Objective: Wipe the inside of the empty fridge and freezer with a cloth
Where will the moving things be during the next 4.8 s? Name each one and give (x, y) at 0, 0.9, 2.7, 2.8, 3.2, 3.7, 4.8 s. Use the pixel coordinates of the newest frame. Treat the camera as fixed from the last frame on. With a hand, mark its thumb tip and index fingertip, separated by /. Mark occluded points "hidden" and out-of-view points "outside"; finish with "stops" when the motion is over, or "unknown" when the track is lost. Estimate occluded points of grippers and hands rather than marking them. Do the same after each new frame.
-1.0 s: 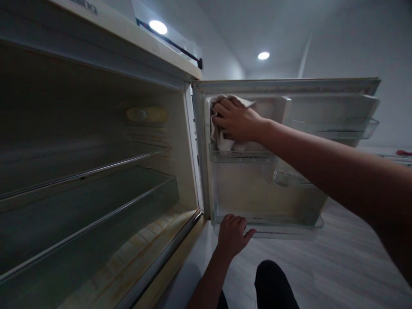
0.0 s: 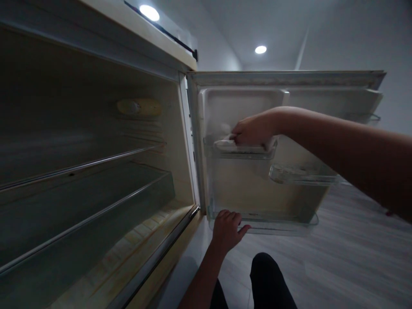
white cleaning cloth: (226, 142) (231, 145) (258, 155) (253, 155) (265, 151) (351, 51) (335, 103)
fridge door with clear shelves: (274, 153) (275, 155) (267, 150) (267, 151) (265, 150) (260, 154) (261, 156)

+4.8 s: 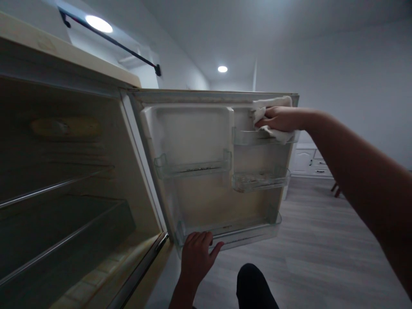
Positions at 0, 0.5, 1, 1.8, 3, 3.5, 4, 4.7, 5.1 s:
white cleaning cloth: (272, 118) (252, 130) (252, 131) (251, 132) (246, 131) (278, 113) (248, 136) (239, 133) (268, 135)
right hand: (255, 126)/(255, 125) (237, 130)/(240, 134) unknown

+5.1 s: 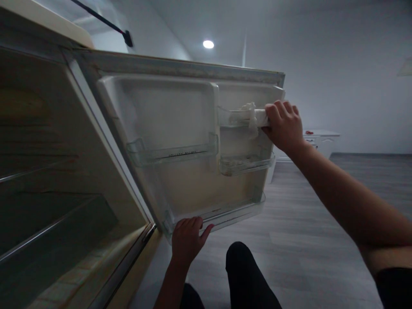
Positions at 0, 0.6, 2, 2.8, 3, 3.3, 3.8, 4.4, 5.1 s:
white cleaning cloth: (257, 118) (263, 121) (230, 149) (234, 145) (234, 148) (235, 147) (242, 143) (235, 143) (242, 142)
right hand: (261, 122)/(261, 110) (263, 124)/(263, 108) (232, 157)/(225, 150) (227, 156)/(227, 151) (225, 156)/(225, 154) (225, 158)/(225, 154) (229, 151)/(233, 142) (224, 158)/(221, 149) (228, 153)/(226, 137)

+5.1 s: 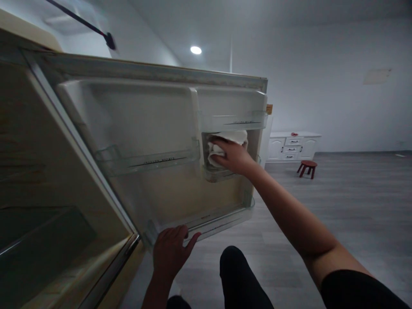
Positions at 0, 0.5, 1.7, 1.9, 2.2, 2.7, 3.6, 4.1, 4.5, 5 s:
white cleaning cloth: (225, 146) (245, 141) (249, 146) (257, 162) (231, 180) (218, 173) (214, 170) (216, 168) (241, 163) (247, 180)
right hand: (213, 157)/(210, 141) (221, 149)/(234, 135) (256, 138)/(245, 145) (266, 170)/(254, 165) (217, 220)/(216, 198) (211, 172)/(210, 169) (208, 171)/(206, 169) (218, 170)/(214, 166) (244, 165)/(241, 162) (246, 179)/(247, 171)

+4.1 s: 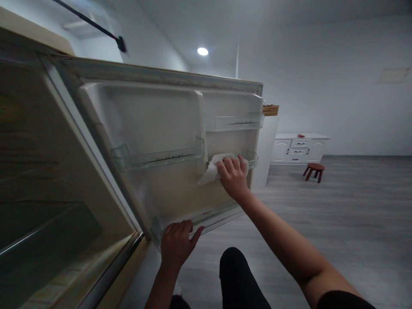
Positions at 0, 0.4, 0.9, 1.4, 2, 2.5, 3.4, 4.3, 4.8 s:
white cleaning cloth: (219, 167) (244, 163) (249, 179) (235, 168) (240, 165) (240, 163) (241, 171) (248, 171) (248, 182)
left hand: (202, 227)/(192, 232) (203, 227)/(193, 233) (193, 235)/(183, 241) (201, 225)/(191, 232) (201, 224)/(191, 231) (200, 223)/(191, 231) (198, 224)/(190, 232) stops
right hand: (220, 169)/(216, 165) (247, 165)/(243, 162) (248, 179)/(249, 171) (229, 169)/(228, 164) (241, 168)/(238, 158) (237, 167)/(238, 157) (239, 170)/(235, 163) (249, 182)/(250, 165) (237, 189)/(246, 173)

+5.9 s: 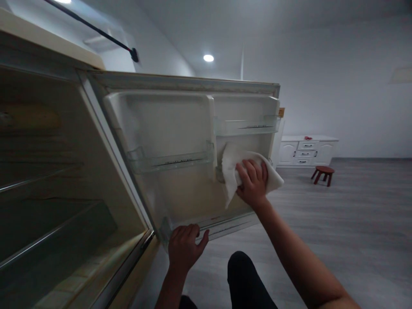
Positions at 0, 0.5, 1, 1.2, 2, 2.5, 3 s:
white cleaning cloth: (245, 172) (276, 172) (244, 148) (233, 140) (245, 154) (227, 149) (261, 185)
right hand: (236, 181)/(237, 166) (268, 176)/(270, 157) unknown

